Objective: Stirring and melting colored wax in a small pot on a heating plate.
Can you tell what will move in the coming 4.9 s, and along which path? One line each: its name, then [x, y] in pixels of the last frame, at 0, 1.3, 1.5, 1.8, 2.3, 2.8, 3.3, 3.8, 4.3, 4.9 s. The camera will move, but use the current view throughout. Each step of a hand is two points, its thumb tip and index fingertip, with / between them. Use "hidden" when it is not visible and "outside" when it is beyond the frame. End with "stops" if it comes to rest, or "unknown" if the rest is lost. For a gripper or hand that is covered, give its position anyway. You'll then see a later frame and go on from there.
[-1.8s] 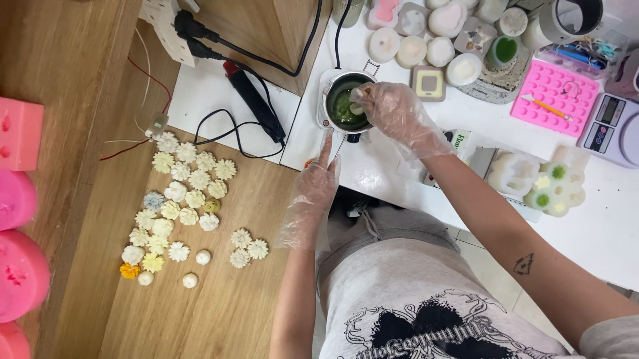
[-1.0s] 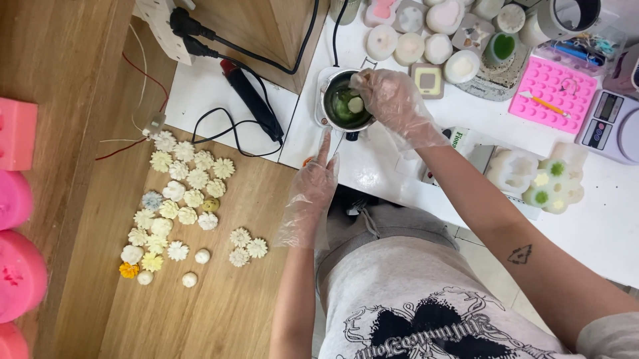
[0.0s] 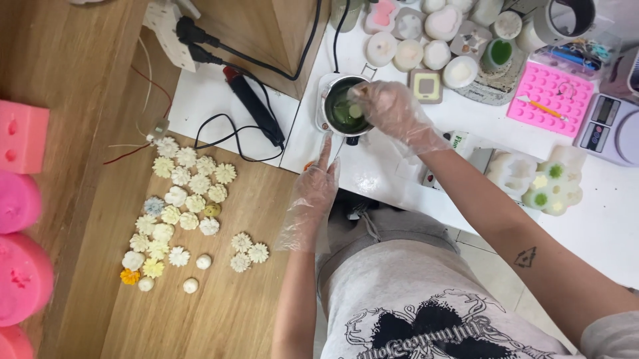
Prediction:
right hand: [356, 99]/[353, 98] [358, 102]/[358, 95] [351, 100]/[358, 99] [356, 95]/[360, 93] [367, 86]/[366, 91] [353, 108]/[355, 99] [361, 103]/[366, 100] [394, 96]/[396, 90] [377, 103]/[393, 95] [374, 102]/[378, 97]

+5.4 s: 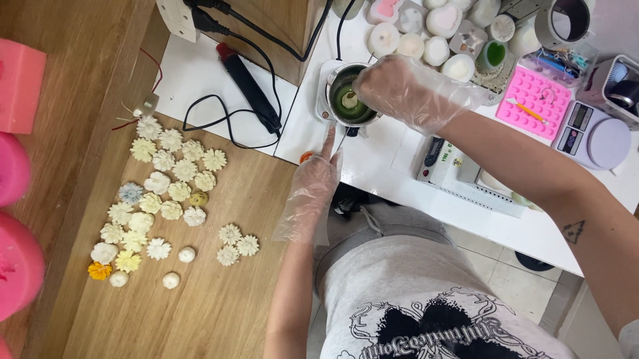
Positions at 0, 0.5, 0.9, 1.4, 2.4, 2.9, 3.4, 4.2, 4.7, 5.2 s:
gold metal spoon: [357, 94] [356, 93] [355, 94] [355, 93] [351, 94] [358, 90] [367, 85] [377, 82] [377, 87] [386, 87]
right hand: [375, 90]/[383, 87] [377, 88]/[381, 87] [376, 87]/[383, 87] [378, 89]/[380, 88] [366, 88]/[372, 88] [374, 91]/[382, 89] [379, 85]/[387, 86] [392, 78]/[390, 70] [396, 73]/[386, 79] [400, 78]/[393, 82]

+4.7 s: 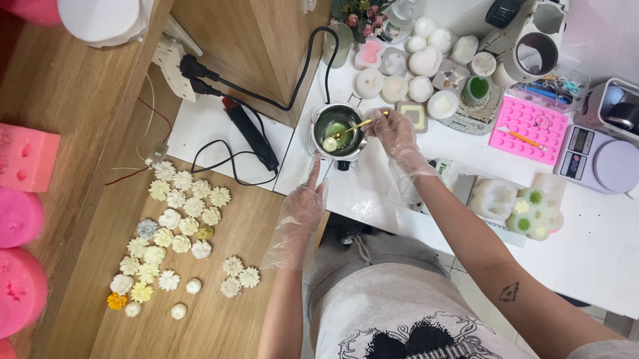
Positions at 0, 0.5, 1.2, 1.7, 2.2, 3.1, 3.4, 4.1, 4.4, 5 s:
gold metal spoon: [360, 125] [362, 126] [352, 123] [350, 124] [349, 125] [347, 123] [342, 126] [344, 133] [344, 136] [349, 142]
left hand: [323, 187]/[314, 156] [323, 187]/[314, 155] [323, 186]/[315, 156] [323, 187]/[314, 156] [322, 186]/[315, 156] [323, 187]/[315, 156] [322, 184]/[312, 156] [323, 188]/[314, 157] [324, 193]/[314, 162] [320, 195]/[314, 169]
right hand: [375, 112]/[369, 117] [373, 118]/[370, 122] [358, 123]/[357, 117] [355, 124]/[354, 116] [349, 125]/[355, 120] [350, 125]/[352, 119] [343, 126]/[345, 124] [341, 131]/[345, 129] [347, 133]/[351, 132] [351, 138]/[355, 135]

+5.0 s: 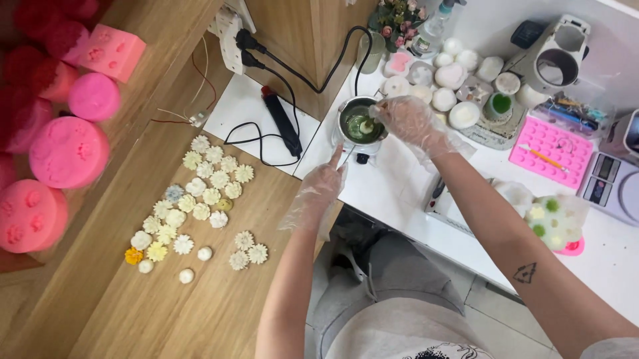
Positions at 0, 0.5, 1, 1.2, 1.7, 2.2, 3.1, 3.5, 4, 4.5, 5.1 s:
left hand: [341, 171]/[338, 146] [340, 165]/[334, 137] [345, 164]/[339, 134] [351, 163]/[344, 133] [348, 161]/[342, 132] [347, 161]/[342, 133] [347, 162]/[341, 134] [345, 163]/[340, 133] [352, 161]/[345, 131] stops
right hand: [377, 109]/[380, 110] [388, 98]/[386, 103] [385, 103]/[388, 103] [382, 105]/[384, 103] [378, 106]/[380, 101] [379, 106]/[381, 101] [375, 107]/[381, 104] [378, 111]/[379, 105] [383, 104]/[390, 104] stops

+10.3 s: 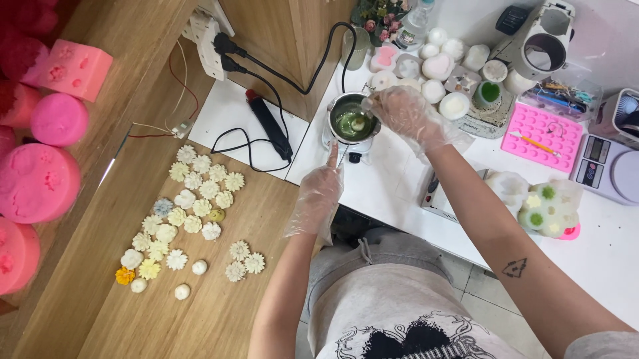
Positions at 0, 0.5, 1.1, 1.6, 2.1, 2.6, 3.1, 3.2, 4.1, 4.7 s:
right hand: [364, 103]/[375, 103] [362, 106]/[377, 108] [363, 106]/[373, 107] [358, 106]/[376, 107] [360, 100]/[369, 108] [382, 95]/[382, 98] [362, 158]/[353, 166] [358, 162]/[348, 168] stops

